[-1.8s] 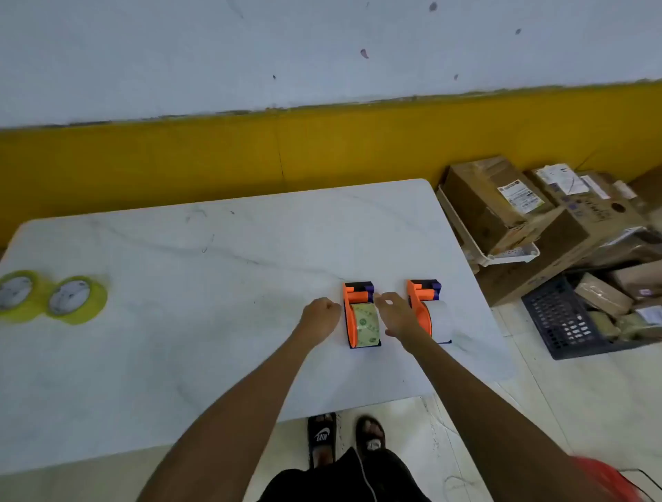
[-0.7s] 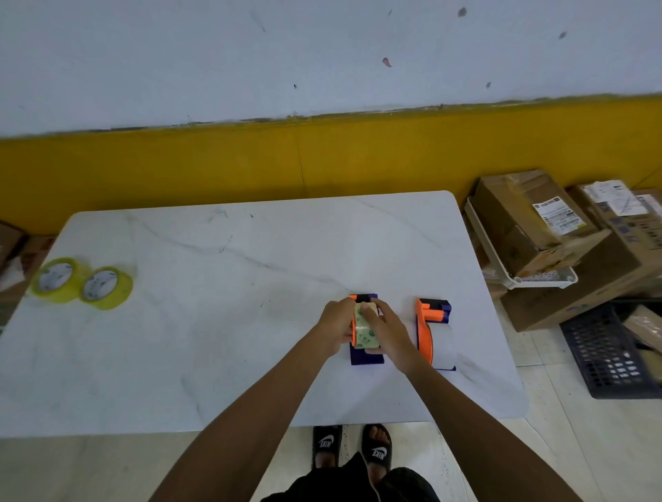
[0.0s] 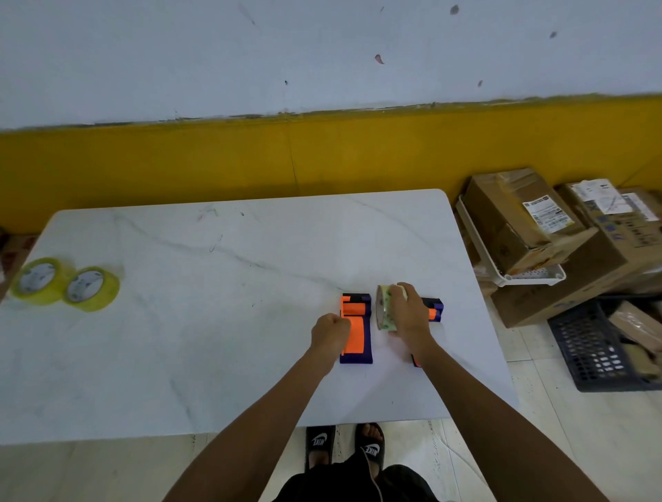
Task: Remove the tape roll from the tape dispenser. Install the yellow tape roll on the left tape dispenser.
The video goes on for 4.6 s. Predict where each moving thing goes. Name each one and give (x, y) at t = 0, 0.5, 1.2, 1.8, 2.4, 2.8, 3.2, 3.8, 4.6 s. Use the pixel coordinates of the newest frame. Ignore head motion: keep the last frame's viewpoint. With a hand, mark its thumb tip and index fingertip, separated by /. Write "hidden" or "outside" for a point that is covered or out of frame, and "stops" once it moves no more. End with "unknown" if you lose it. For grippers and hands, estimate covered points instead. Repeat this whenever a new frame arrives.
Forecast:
clear tape roll with green print: (389, 307) (381, 285) (243, 259) (102, 272) (138, 260) (142, 253) (155, 261) stops
yellow tape roll: (92, 289) (92, 289) (92, 289) (92, 289) (92, 289) (92, 289) (92, 289) (92, 285) (89, 183)
left hand: (341, 328)/(347, 330) (339, 284)/(336, 281) (233, 238)/(242, 239) (77, 250)/(105, 254) (129, 245)/(137, 253) (144, 241)/(134, 243) (168, 265)/(147, 249) (102, 295)/(96, 303) (61, 178)/(55, 191)
right hand: (395, 287)/(396, 283) (389, 266)/(390, 261) (245, 230)/(246, 224) (93, 242)/(112, 237) (131, 237)/(138, 238) (159, 234)/(152, 241) (182, 236)/(191, 240) (177, 247)/(171, 249) (70, 182)/(80, 194)

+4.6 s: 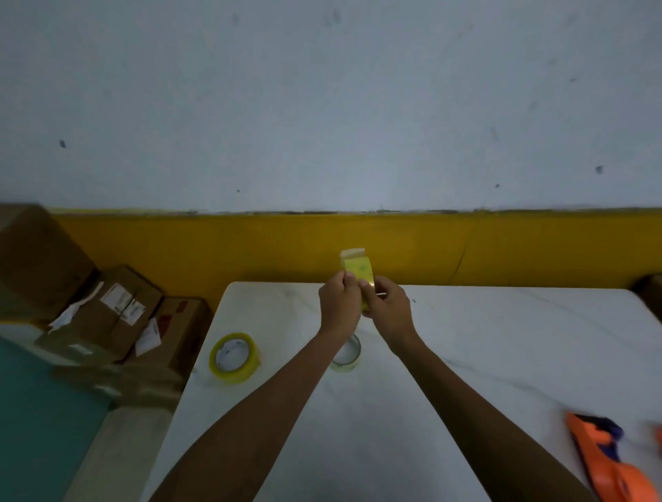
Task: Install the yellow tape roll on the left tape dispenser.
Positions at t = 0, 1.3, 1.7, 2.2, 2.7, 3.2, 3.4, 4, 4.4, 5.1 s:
yellow tape roll: (358, 277) outside outside outside outside (659, 486) (661, 485) outside (651, 478) (627, 463)
orange and blue tape dispenser: (610, 459) (610, 459) (610, 459) (601, 462) (602, 452) (604, 448) (604, 448) (607, 451) (607, 450) (603, 442)
left hand: (348, 274)/(356, 289) outside (637, 440)/(642, 454) (636, 469)/(644, 482) (640, 458)/(647, 474) (638, 466)/(641, 484) (637, 464)/(647, 484) (636, 461)/(638, 486) outside/(622, 475) (658, 486)/(591, 457)
right hand: (362, 279)/(358, 290) outside outside outside outside (657, 431)/outside (627, 425)/(629, 440) (621, 437)/(623, 444) (618, 433)/(628, 444) (605, 421)/(623, 424)

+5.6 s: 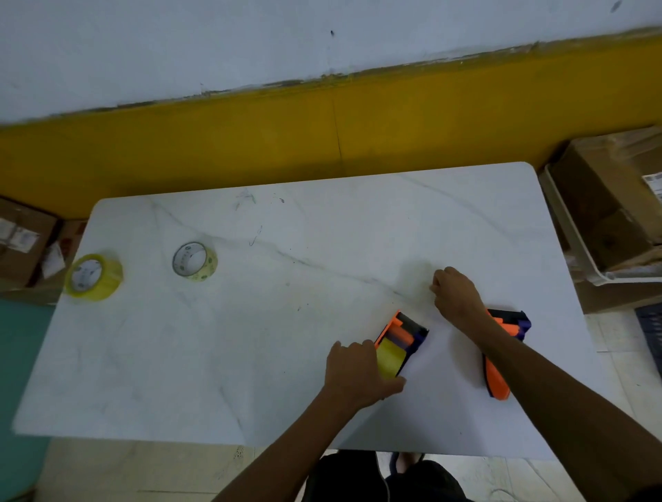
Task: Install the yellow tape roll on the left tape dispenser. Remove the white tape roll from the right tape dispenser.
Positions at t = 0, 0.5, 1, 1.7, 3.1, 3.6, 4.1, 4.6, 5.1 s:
white tape roll: (521, 369) (521, 369) (521, 369) (521, 369) (521, 369) (516, 376) (524, 373) (555, 378) (535, 279)
yellow tape roll: (389, 359) (388, 352) (400, 309) (417, 342) (419, 357) stops
orange and blue tape dispenser: (399, 342) (411, 330) (420, 282) (414, 318) (413, 332) stops
orange and blue tape dispenser: (502, 349) (502, 349) (502, 349) (502, 349) (502, 349) (507, 352) (508, 358) (520, 365) (505, 352)
left hand: (403, 375)/(368, 356) (393, 377)/(375, 357) (427, 323)/(395, 315) (441, 334)/(412, 334) (492, 300)/(486, 311) (505, 363)/(509, 367) (505, 359)/(508, 356) (510, 359)/(514, 348) (514, 265)/(517, 288)
right hand: (442, 289)/(441, 293) (440, 300)/(440, 303) (421, 283)/(401, 281) (432, 339)/(401, 342) (552, 308)/(544, 307) (536, 350)/(532, 356) (538, 348)/(533, 344) (577, 356)/(574, 350) (567, 259)/(563, 247)

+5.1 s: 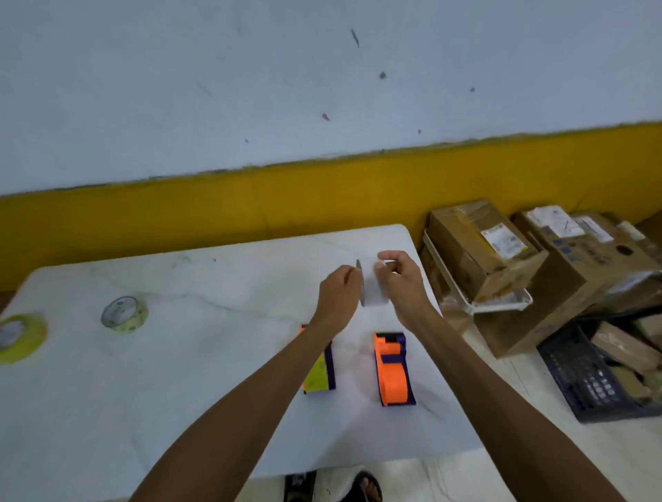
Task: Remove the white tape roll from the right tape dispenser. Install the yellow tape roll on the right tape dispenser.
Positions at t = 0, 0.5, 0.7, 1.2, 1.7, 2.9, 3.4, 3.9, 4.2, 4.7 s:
white tape roll: (371, 283) (219, 220) (128, 254) outside (31, 312) (67, 328) stops
yellow tape roll: (19, 337) (19, 337) (19, 337) (19, 337) (19, 337) (19, 337) (15, 337) (8, 328) outside (107, 297)
left hand: (352, 272)/(358, 288) (192, 206)/(207, 219) (87, 242)/(112, 256) outside outside/(3, 308) (30, 327)/(41, 321) (8, 370)/(17, 354) outside outside (81, 288)/(103, 280)
right hand: (379, 263)/(377, 256) (211, 194)/(215, 186) (111, 230)/(114, 222) outside (6, 296)/(11, 292) (76, 300)/(70, 310) (76, 303)/(65, 312) (47, 287)/(34, 296) outside (76, 287)/(99, 285)

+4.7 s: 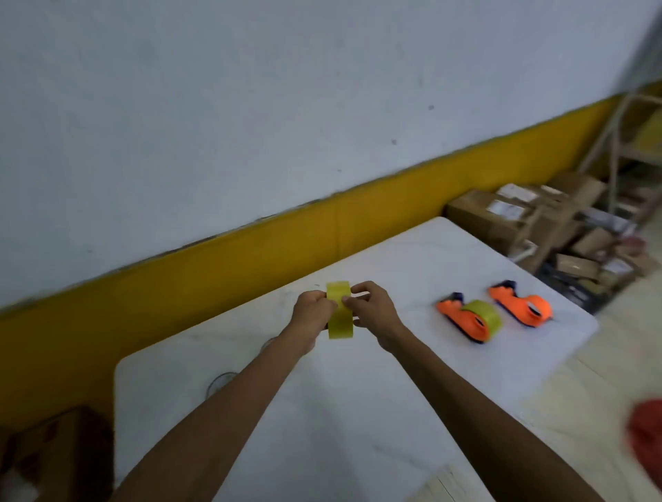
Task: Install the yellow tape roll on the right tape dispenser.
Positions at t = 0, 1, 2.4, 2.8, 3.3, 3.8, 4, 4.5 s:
yellow tape roll: (339, 309) (603, 339) (571, 273) (567, 278) (562, 289) (551, 290) (548, 296) (540, 295)
left hand: (333, 302)/(331, 296) (602, 334)/(608, 333) (573, 267)/(574, 269) (553, 263)/(560, 269) (548, 302)/(529, 304) (544, 289)/(542, 290) (547, 288)/(539, 293) (564, 295)/(539, 301)
right hand: (344, 297)/(350, 293) (611, 328)/(601, 335) (573, 262)/(571, 270) (572, 269)/(563, 273) (563, 277)/(557, 286) (551, 278)/(555, 290) (549, 287)/(563, 292) (536, 279)/(535, 280)

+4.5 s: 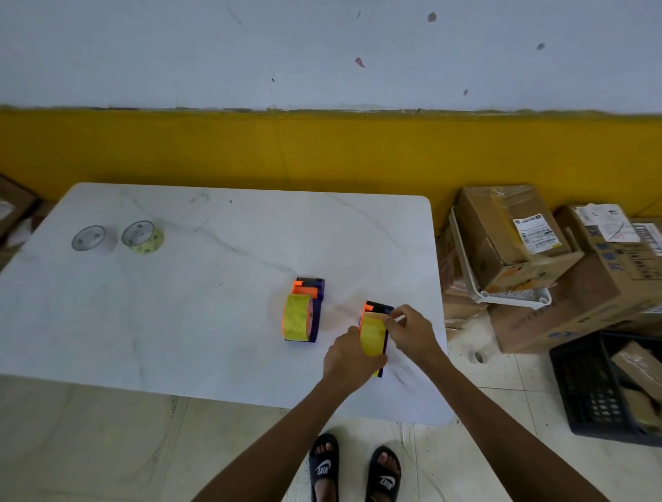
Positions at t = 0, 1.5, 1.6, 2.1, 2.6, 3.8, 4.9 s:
yellow tape roll: (373, 336) (364, 334) (365, 332) (359, 343) (355, 348) (367, 295) (364, 326)
orange and blue tape dispenser: (374, 325) (367, 325) (369, 324) (365, 331) (370, 334) (378, 283) (367, 314)
left hand: (386, 355)/(361, 341) (383, 340)/(348, 336) (383, 339)/(347, 335) (374, 357)/(337, 345) (357, 369)/(342, 353) (386, 290)/(359, 300) (383, 330)/(352, 324)
right hand: (383, 318)/(387, 320) (377, 307)/(380, 307) (377, 306)/(380, 306) (404, 281)/(402, 280) (415, 288)/(418, 292) (377, 300)/(372, 307) (405, 339)/(392, 349)

